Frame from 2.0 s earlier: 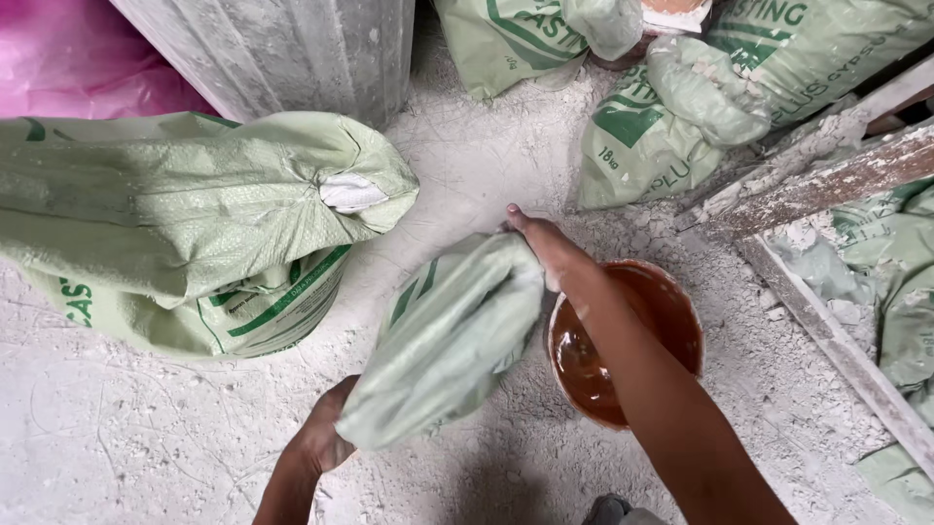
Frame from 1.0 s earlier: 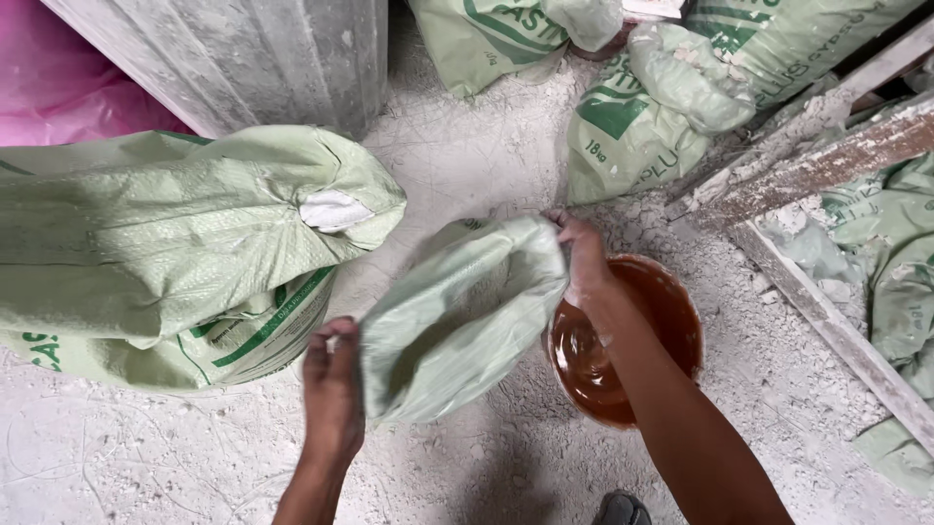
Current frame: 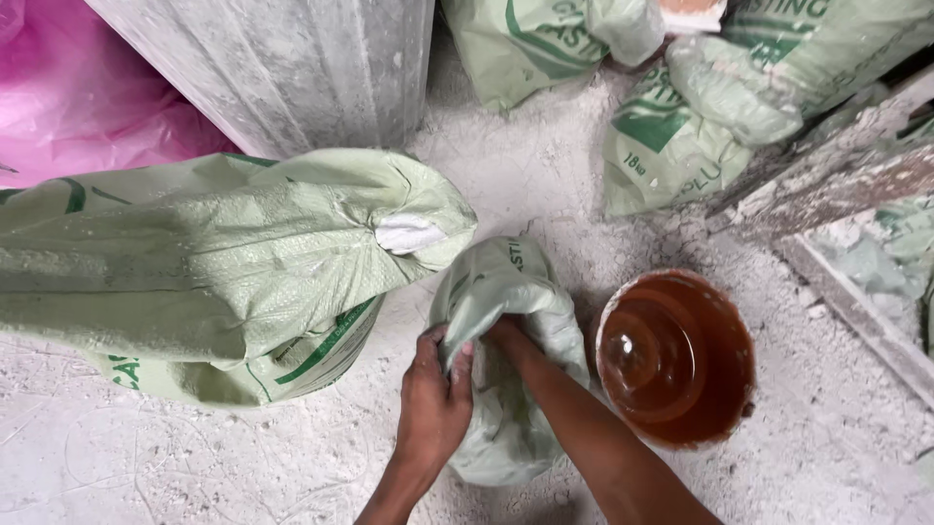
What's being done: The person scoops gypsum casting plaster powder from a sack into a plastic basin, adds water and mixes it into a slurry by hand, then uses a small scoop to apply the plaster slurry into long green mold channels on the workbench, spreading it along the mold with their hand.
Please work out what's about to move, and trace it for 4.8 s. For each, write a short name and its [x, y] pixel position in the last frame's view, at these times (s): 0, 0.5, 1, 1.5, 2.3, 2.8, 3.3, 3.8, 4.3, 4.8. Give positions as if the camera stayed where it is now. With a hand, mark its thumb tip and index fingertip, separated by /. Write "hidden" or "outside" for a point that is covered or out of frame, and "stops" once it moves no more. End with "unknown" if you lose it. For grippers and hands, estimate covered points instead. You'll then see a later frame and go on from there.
small open green plaster sack: [505, 359] [518, 367] [512, 363] [525, 366] [524, 356] [523, 367] [519, 366] [528, 372] [553, 386] [540, 383]
left hand: [465, 344]/[447, 325] [454, 317]/[440, 306] [450, 343]/[416, 313] [479, 369]/[428, 326] [517, 411]/[517, 431] [489, 394]/[488, 406] [480, 395]/[481, 393] [483, 384]/[458, 389] [520, 389]/[468, 337] [499, 398]/[438, 342]
right hand: [464, 317]/[475, 296] [468, 393]/[463, 395] [496, 337]/[466, 346] [681, 322]/[654, 313] [500, 309]/[505, 281] [489, 391]/[480, 373] [468, 365]/[462, 346] [489, 345]/[462, 361] [679, 303]/[650, 308] [650, 302]/[651, 293]

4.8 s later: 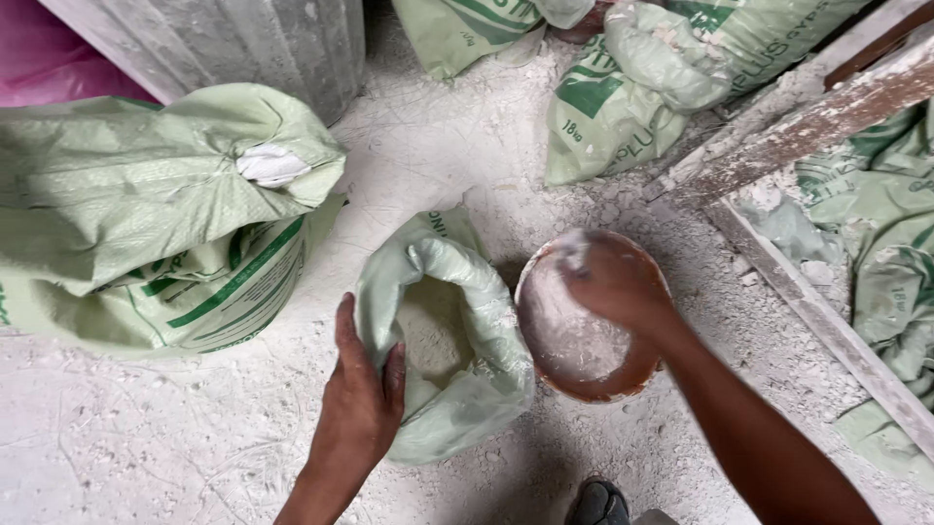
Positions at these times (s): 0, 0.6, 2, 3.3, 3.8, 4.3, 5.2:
small open green plaster sack: [442, 338] [438, 296] [427, 309] [405, 276] [441, 328] [420, 314] [430, 314]
left hand: [401, 353]/[339, 297] [335, 355]/[278, 268] [370, 303]/[352, 286] [306, 302]/[307, 291] [423, 372]/[408, 374] [369, 321]/[375, 334] [372, 311]/[352, 303]
right hand: [570, 269]/[575, 262] [465, 210]/[471, 202] [456, 274]/[427, 305] [441, 220]/[445, 222] [434, 260]/[439, 254] [416, 353]/[410, 354] [603, 279]/[580, 276]

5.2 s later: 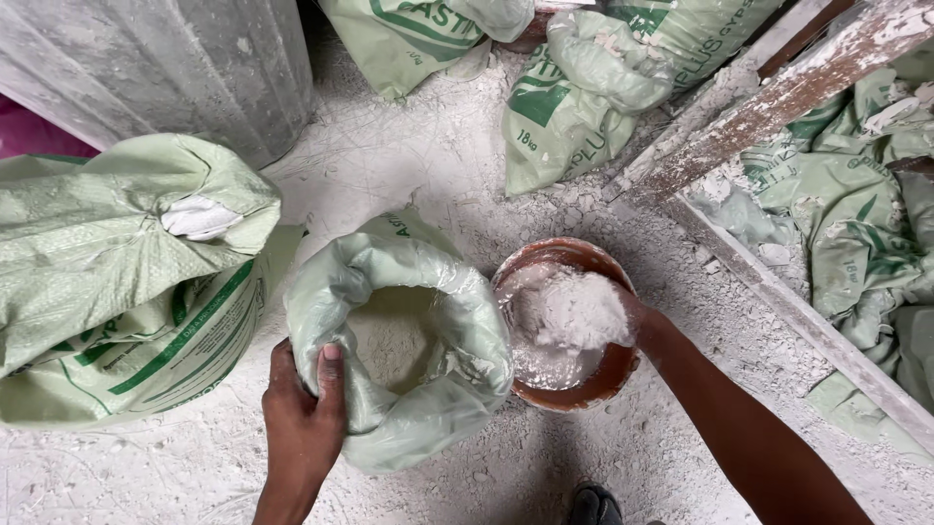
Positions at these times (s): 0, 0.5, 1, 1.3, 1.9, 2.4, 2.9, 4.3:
small open green plaster sack: [397, 340] [403, 351] [376, 345] [380, 346] [379, 340] [399, 342] [397, 355] [489, 155]
left hand: [335, 345]/[316, 337] [380, 365]/[388, 357] [376, 365]/[380, 359] [350, 352]/[352, 338] [274, 334]/[258, 333] [302, 348]/[300, 348] [365, 388]/[365, 389] [488, 449]/[483, 422]
right hand: [572, 281]/[551, 280] [466, 315]/[449, 311] [401, 361]/[399, 358] [411, 340]/[401, 350] [569, 281]/[555, 282] [554, 299]/[564, 297] [378, 332]/[379, 327] [567, 290]/[555, 289]

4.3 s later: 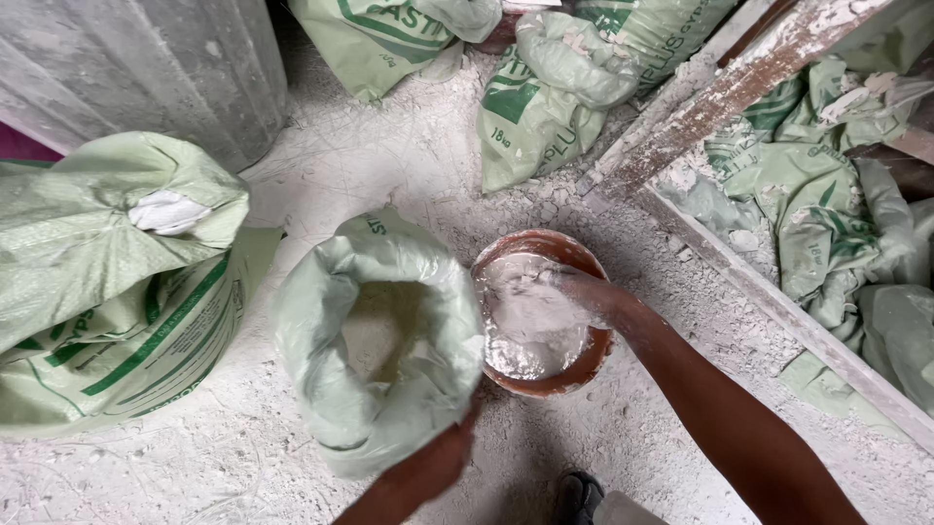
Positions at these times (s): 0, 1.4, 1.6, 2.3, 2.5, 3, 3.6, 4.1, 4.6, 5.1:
orange-brown plastic basin: [540, 312] [540, 318] [571, 360] hidden hidden outside hidden hidden hidden hidden
left hand: [470, 442]/[465, 415] [474, 327]/[457, 346] [477, 387]/[462, 405] unknown
right hand: [543, 284]/[532, 284] [579, 297]/[584, 315] [621, 342]/[625, 364] outside outside outside outside outside outside outside

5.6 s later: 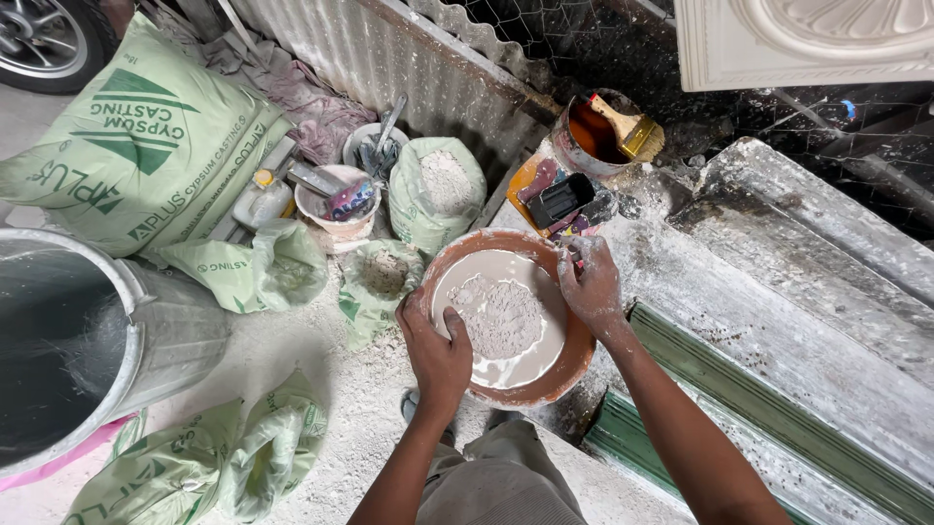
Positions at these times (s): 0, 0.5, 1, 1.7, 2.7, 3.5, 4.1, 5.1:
orange-brown plastic basin: [505, 318] [507, 315] [507, 314] [494, 308] stops
left hand: [451, 312]/[419, 289] [451, 310]/[421, 287] [449, 308]/[421, 286] [421, 301]/[392, 290] [408, 286]/[390, 280] [404, 290]/[385, 284] [405, 290]/[385, 282] [411, 294]/[389, 286]
right hand: [566, 255]/[566, 240] [569, 255]/[567, 239] [565, 259]/[566, 240] [545, 259]/[542, 241] [511, 274]/[501, 249] [441, 279]/[453, 277] [475, 283]/[485, 274] [475, 310]/[479, 309]

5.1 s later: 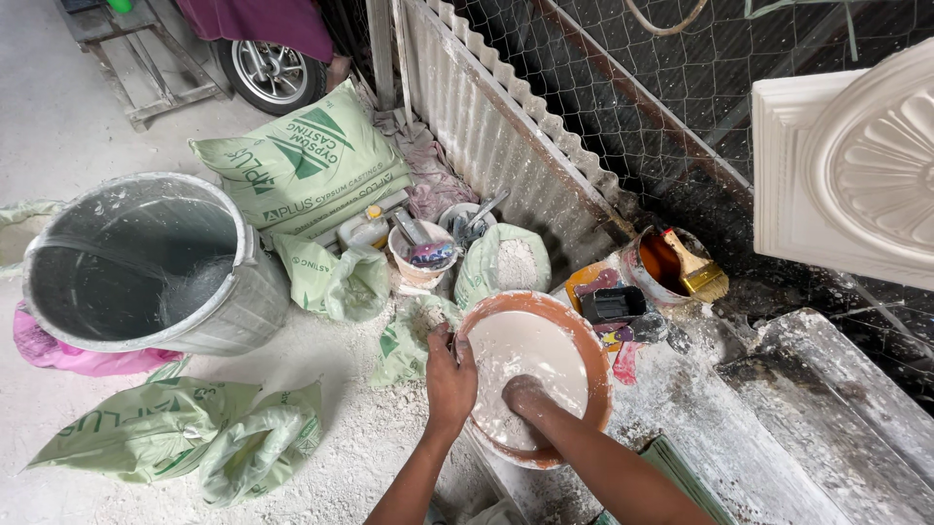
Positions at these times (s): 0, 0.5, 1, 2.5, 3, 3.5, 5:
right hand: [507, 395]/[511, 397] [500, 370]/[511, 351] [498, 390]/[510, 379] [483, 380]/[484, 382] [516, 367]/[519, 365] [498, 385]/[500, 379] [522, 390]/[520, 382]

